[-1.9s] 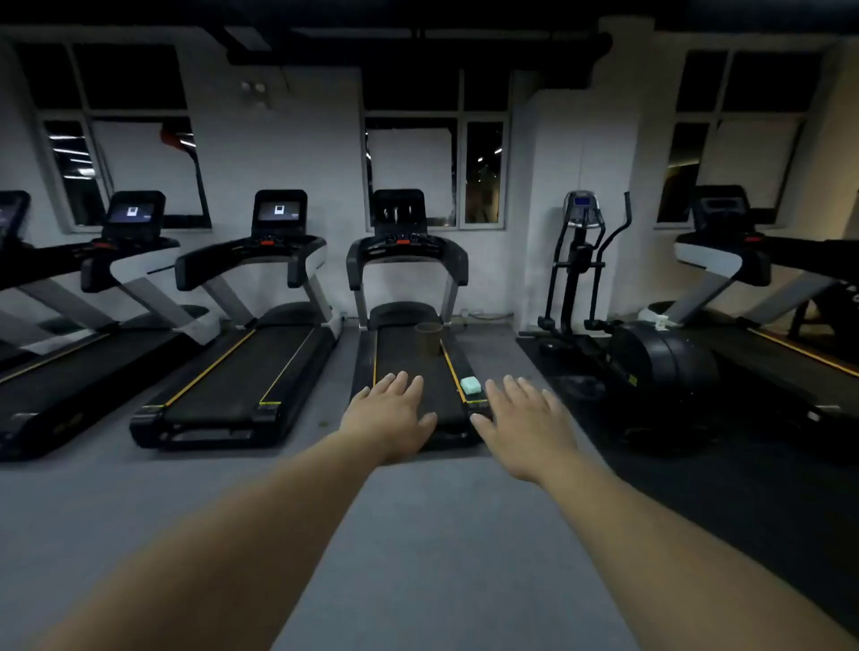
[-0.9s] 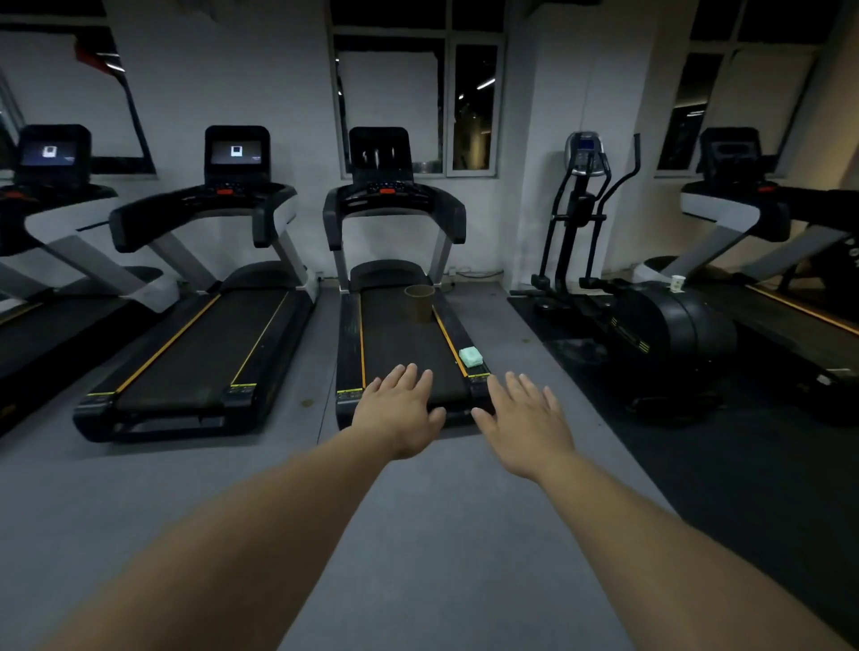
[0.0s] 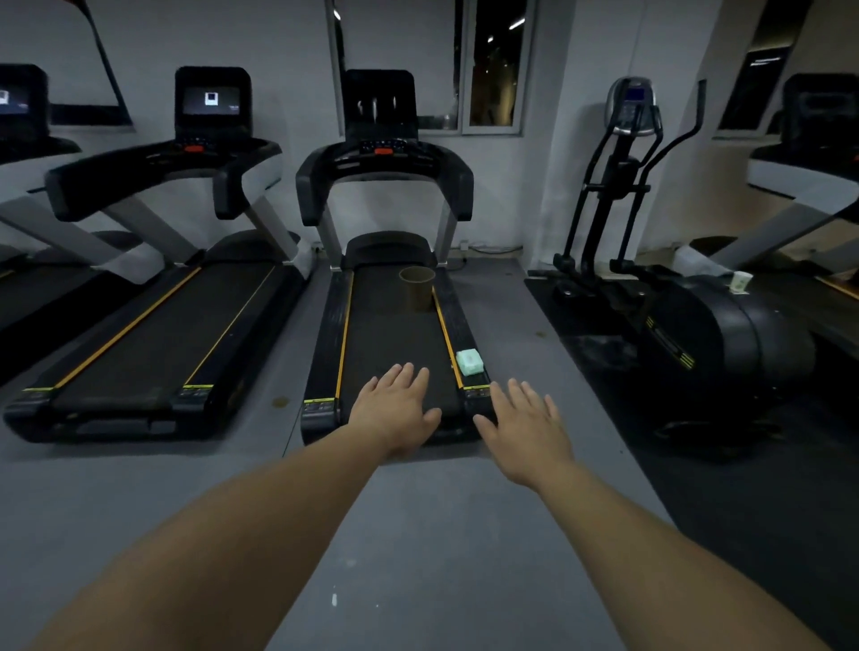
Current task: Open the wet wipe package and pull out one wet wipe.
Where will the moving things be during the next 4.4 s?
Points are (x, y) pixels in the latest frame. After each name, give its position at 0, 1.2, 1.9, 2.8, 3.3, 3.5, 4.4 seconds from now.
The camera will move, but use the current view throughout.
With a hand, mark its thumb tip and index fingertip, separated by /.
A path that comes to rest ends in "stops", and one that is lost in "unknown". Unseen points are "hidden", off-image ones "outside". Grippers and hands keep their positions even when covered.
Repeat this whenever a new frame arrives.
left hand: (437, 404)/(424, 362) (461, 299)/(453, 282) (450, 299)/(445, 287) (463, 351)/(454, 337) (467, 363)/(459, 349) stops
right hand: (480, 410)/(497, 378) (483, 291)/(490, 284) (465, 296)/(472, 293) (468, 350)/(475, 349) (465, 359)/(472, 359) stops

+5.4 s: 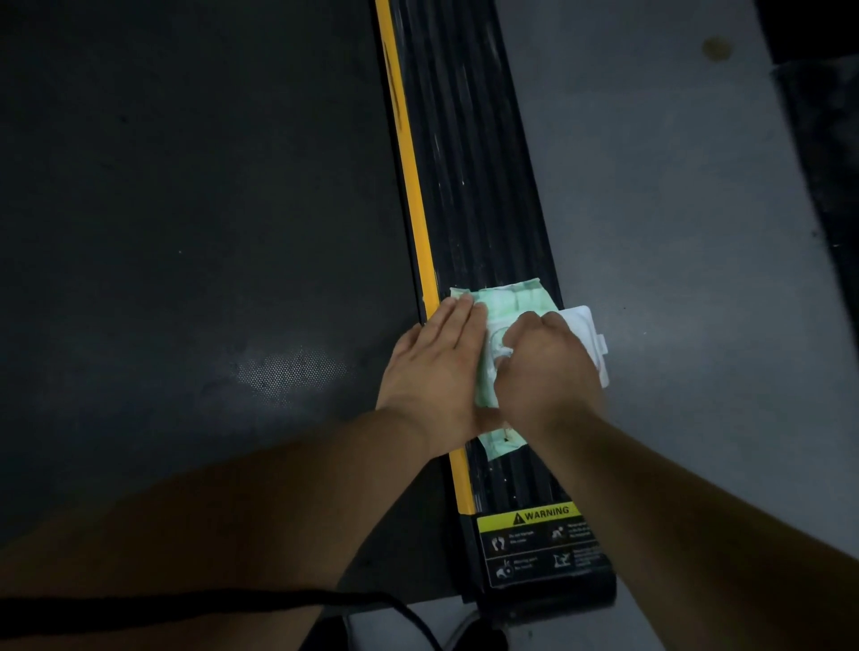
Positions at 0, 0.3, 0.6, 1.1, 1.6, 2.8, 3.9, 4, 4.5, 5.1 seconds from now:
green wet wipe package with flip lid: (506, 365) (508, 365) (508, 364) (504, 365) (507, 365) (520, 367) (550, 376) (550, 376) (522, 378) (518, 367)
white wet wipe: hidden hidden hidden hidden hidden (590, 335) (654, 330) (628, 330) (533, 297) (490, 290)
left hand: (520, 407)/(479, 292) (518, 408)/(477, 291) (516, 410)/(485, 292) (521, 409)/(489, 294) (517, 408)/(488, 291) (521, 410)/(487, 290) (587, 363)/(591, 228) (617, 367)/(628, 270) (505, 278)/(505, 284) (463, 268)/(462, 278)
right hand: (505, 358)/(512, 334) (528, 389)/(520, 388) (517, 350)/(519, 344) (529, 423)/(523, 398) (515, 358)/(530, 366) (643, 313)/(638, 333) (688, 300)/(690, 325) (661, 290)/(657, 320) (595, 352)/(590, 362) (508, 351)/(499, 359)

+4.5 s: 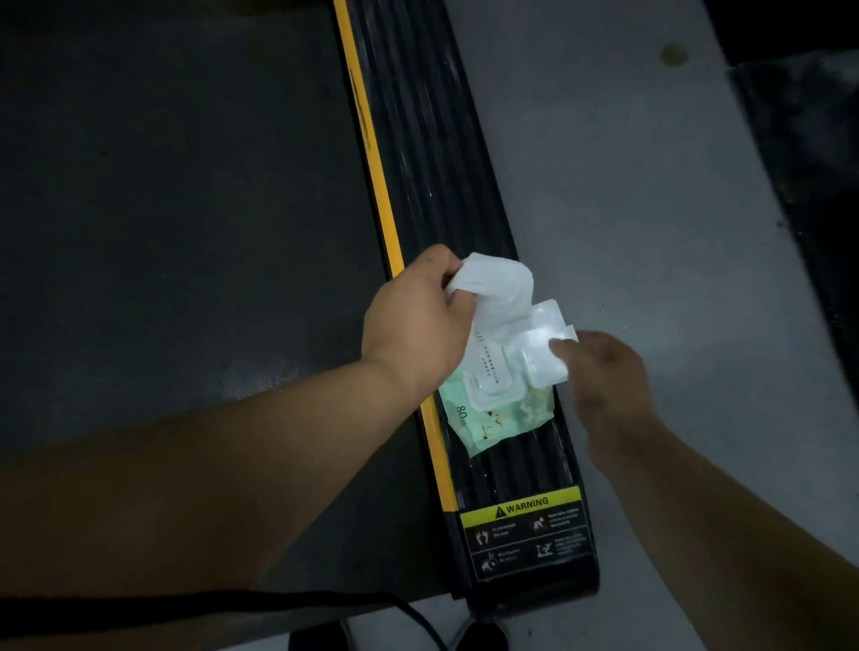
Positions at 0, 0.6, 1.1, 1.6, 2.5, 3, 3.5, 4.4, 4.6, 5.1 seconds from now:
white wet wipe: (491, 298) (450, 293) (555, 281) (535, 352) (530, 333) (527, 347) (540, 339) (510, 360) (504, 363) (440, 332)
left hand: (465, 281)/(465, 287) (424, 274)/(423, 283) (493, 313)/(495, 309) (495, 315)/(495, 321) (470, 321)/(474, 308) (490, 296)/(476, 307) (512, 334)/(515, 336) (463, 347)/(485, 343) (451, 352)/(482, 342) (350, 305)/(373, 315)
right hand: (557, 347)/(555, 356) (473, 350)/(467, 359) (545, 264)/(551, 268) (576, 288)/(546, 312) (581, 337)/(574, 323) (572, 325)/(576, 309) (592, 268)/(530, 317) (524, 332)/(537, 339) (517, 345)/(505, 330) (449, 315)/(442, 291)

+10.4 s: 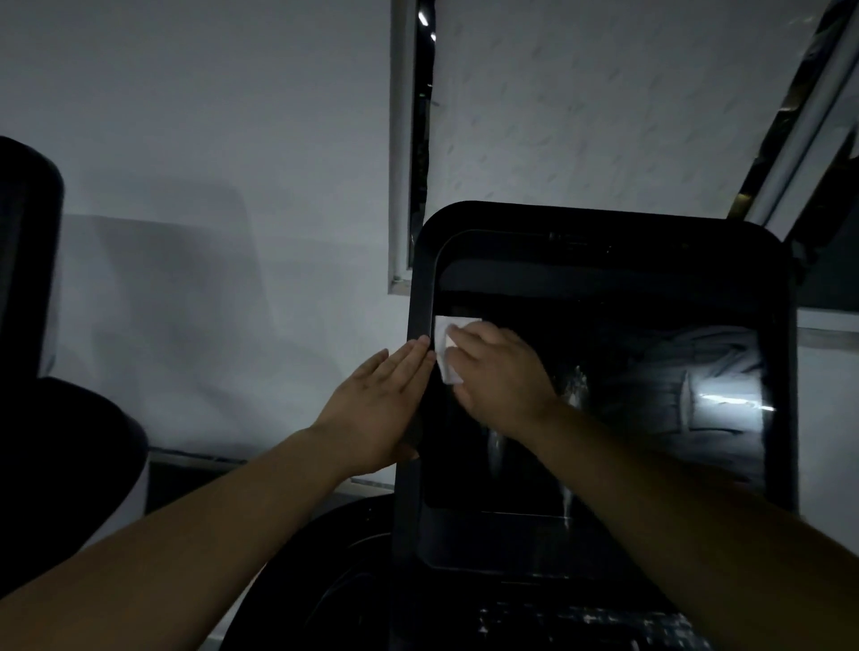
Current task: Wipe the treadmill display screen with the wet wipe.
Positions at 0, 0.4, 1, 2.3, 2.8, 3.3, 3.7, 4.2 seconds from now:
white wet wipe: (459, 349) (457, 385) (463, 312) (462, 401) (471, 475) (469, 467) (492, 457) (499, 450)
left hand: (426, 443)/(430, 342) (431, 433)/(432, 325) (432, 442)/(431, 326) (432, 440)/(432, 325) (435, 443)/(431, 327) (448, 475)/(448, 359) (450, 475)/(450, 357) (465, 475)/(460, 355)
right hand: (463, 379)/(463, 365) (440, 413)/(452, 395) (463, 336)/(461, 314) (461, 441)/(460, 398) (474, 516)/(473, 472) (470, 506)/(467, 463) (481, 488)/(488, 456) (490, 488)/(495, 445)

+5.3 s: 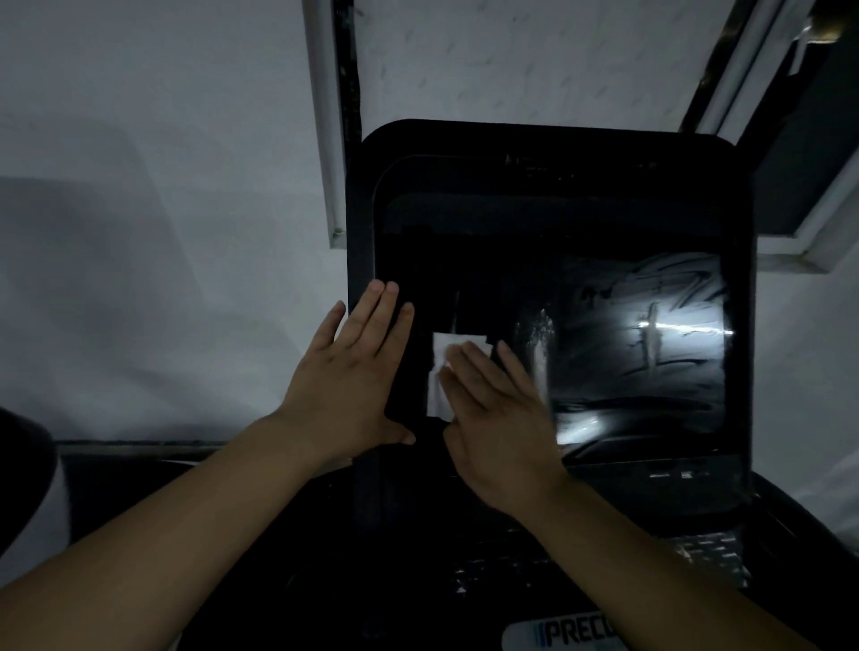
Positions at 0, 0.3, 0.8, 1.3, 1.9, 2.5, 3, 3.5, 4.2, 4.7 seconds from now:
white wet wipe: (458, 376) (477, 371) (467, 364) (484, 332) (498, 307) (514, 271) (569, 282) (586, 307) (533, 330) (534, 344)
left hand: (416, 442)/(403, 302) (396, 438)/(401, 300) (384, 438)/(399, 303) (383, 437)/(395, 303) (392, 426)/(394, 297) (379, 442)/(391, 305) (376, 445)/(386, 307) (466, 423)/(461, 292) (481, 411)/(477, 293) (482, 412)/(477, 294)
right hand: (451, 416)/(453, 370) (483, 408)/(476, 367) (479, 400)/(466, 358) (493, 364)/(478, 330) (505, 334)/(491, 304) (510, 292)/(501, 271) (570, 301)/(558, 280) (590, 334)/(573, 305) (541, 350)/(524, 329) (545, 362)/(525, 342)

